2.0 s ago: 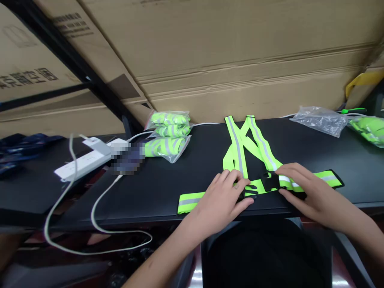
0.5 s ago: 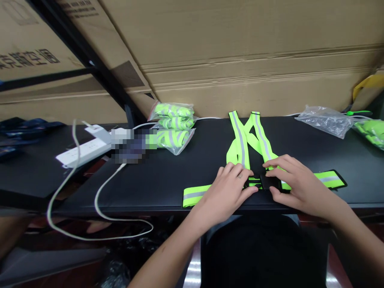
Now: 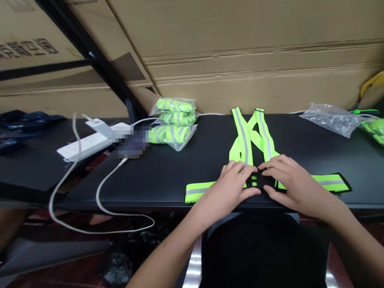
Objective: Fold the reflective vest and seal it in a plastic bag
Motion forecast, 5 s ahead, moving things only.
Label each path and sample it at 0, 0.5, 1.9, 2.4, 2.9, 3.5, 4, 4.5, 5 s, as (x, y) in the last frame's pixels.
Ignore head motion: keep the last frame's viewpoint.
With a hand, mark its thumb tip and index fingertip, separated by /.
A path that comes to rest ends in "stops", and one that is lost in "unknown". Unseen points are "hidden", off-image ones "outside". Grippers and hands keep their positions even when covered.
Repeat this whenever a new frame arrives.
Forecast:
neon green reflective vest: (257, 160) (256, 159) (260, 160) (258, 158) (255, 154) (257, 160) (267, 155) (262, 141) (260, 145)
left hand: (261, 192)/(257, 174) (259, 202)/(257, 174) (280, 206)/(283, 180) (294, 213)/(287, 177) (257, 203)/(264, 189) (209, 206)/(212, 185) (236, 164)/(222, 137) (305, 180)/(298, 167) (286, 170)/(283, 178)
right hand: (267, 186)/(261, 180) (260, 188)/(253, 178) (330, 175)/(336, 176) (316, 146)/(320, 142) (268, 178)/(264, 168) (252, 199)/(254, 180) (253, 204)/(255, 179) (255, 203)/(257, 181) (285, 186)/(285, 175)

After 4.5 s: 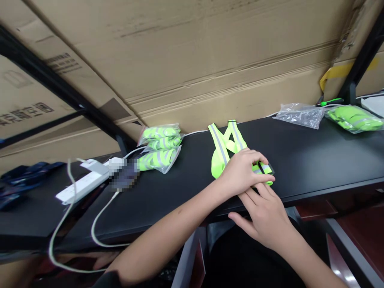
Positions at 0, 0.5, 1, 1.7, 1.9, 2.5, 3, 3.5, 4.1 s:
neon green reflective vest: (231, 150) (230, 154) (229, 164) (228, 168) (226, 177) (224, 182) (229, 186) (230, 172) (232, 168)
left hand: (275, 178)/(267, 167) (256, 172)/(258, 180) (210, 172)/(207, 172) (229, 200)/(218, 175) (230, 223)/(224, 196) (211, 223)/(213, 208) (219, 224)/(222, 207) (216, 195)/(224, 190) (215, 186)/(219, 180)
right hand: (232, 209)/(234, 187) (258, 187)/(254, 177) (246, 200)/(247, 181) (242, 212)/(241, 190) (249, 213)/(239, 202) (250, 215)/(237, 211) (258, 222)/(247, 219) (246, 197)/(253, 193) (236, 174)/(246, 167)

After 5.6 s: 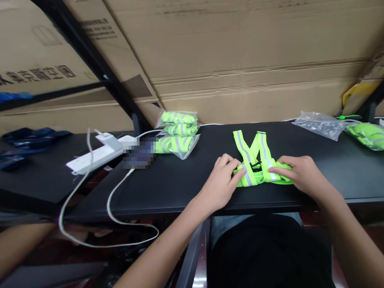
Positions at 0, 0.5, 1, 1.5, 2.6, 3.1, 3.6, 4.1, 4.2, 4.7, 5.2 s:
neon green reflective vest: (258, 166) (259, 163) (263, 167) (264, 169) (262, 182) (261, 179) (255, 170) (255, 169) (255, 169) (256, 178) (257, 176)
left hand: (246, 168)/(243, 175) (245, 157)/(243, 157) (255, 177)/(254, 168) (260, 189)/(264, 173) (251, 209)/(261, 194) (252, 193)/(255, 184) (245, 166)/(243, 161) (240, 177)/(240, 162) (242, 173)/(242, 160) (257, 205)/(252, 170) (256, 185)/(253, 177)
right hand: (270, 171)/(281, 174) (264, 152)/(273, 160) (276, 188)/(275, 175) (289, 187)/(282, 174) (269, 216)/(274, 188) (268, 193)/(277, 181) (255, 163)/(267, 159) (266, 172)/(262, 165) (265, 173)/(262, 166) (262, 198)/(260, 174) (259, 186)/(267, 183)

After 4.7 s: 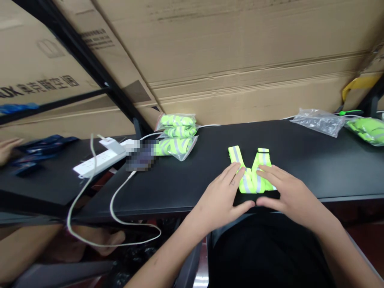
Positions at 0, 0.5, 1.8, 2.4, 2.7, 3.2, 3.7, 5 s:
neon green reflective vest: (252, 178) (253, 175) (244, 174) (244, 176) (254, 197) (260, 194) (254, 164) (338, 152)
left hand: (253, 204)/(247, 170) (251, 185)/(248, 177) (238, 162)/(240, 153) (236, 186)/(243, 164) (244, 210)/(250, 182) (261, 206)/(258, 183) (253, 171)/(249, 158) (297, 129)/(306, 123)
right hand: (258, 197)/(256, 173) (254, 186)/(263, 181) (246, 178)/(237, 160) (235, 186)/(234, 167) (245, 216)/(239, 189) (254, 223)/(255, 182) (248, 163)/(260, 163) (328, 141)/(339, 147)

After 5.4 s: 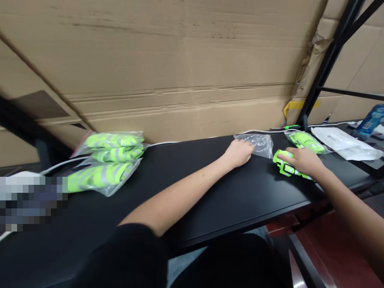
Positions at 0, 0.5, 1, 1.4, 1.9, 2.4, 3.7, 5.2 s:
neon green reflective vest: (290, 164) (239, 159) (234, 159) (225, 172) (225, 179) (227, 177) (220, 178) (212, 171)
clear plastic zip bag: (256, 145) (211, 192) (191, 190) (185, 180) (189, 182) (191, 182) (184, 188) (181, 177)
left hand: (249, 154)/(249, 153) (223, 222)/(227, 165) (204, 208)/(212, 173) (202, 192)/(204, 153) (208, 199)/(214, 169) (219, 200)/(215, 161) (222, 190)/(214, 174) (220, 185)/(211, 152)
right hand: (278, 155)/(288, 159) (226, 151)/(239, 153) (220, 150)/(233, 154) (209, 161)/(225, 166) (209, 170)/(217, 163) (210, 167)/(222, 163) (222, 166)/(221, 167) (211, 179)/(215, 160)

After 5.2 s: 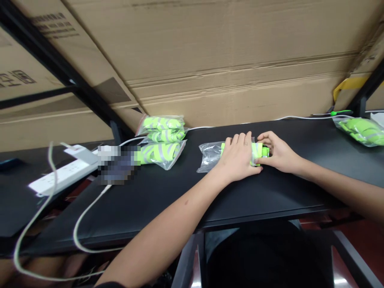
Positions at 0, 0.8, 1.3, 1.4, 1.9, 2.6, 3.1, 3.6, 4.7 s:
neon green reflective vest: (253, 153) (232, 142) (241, 149) (241, 150) (241, 155) (245, 154) (246, 155) (251, 159) (255, 155)
clear plastic zip bag: (226, 156) (233, 141) (241, 147) (241, 147) (242, 152) (244, 150) (245, 151) (249, 155) (254, 152)
left hand: (262, 167)/(252, 134) (246, 140)/(242, 123) (247, 124)/(244, 119) (247, 123)/(244, 120) (246, 126)/(242, 128) (243, 122)/(240, 123) (246, 123)/(243, 125) (251, 126)/(247, 127) (246, 123)/(249, 125)
right hand: (254, 161)/(256, 143) (241, 134)/(233, 128) (252, 131)/(250, 124) (251, 132)/(248, 122) (276, 110)/(280, 114) (265, 124)/(267, 129) (262, 127)/(263, 131) stops

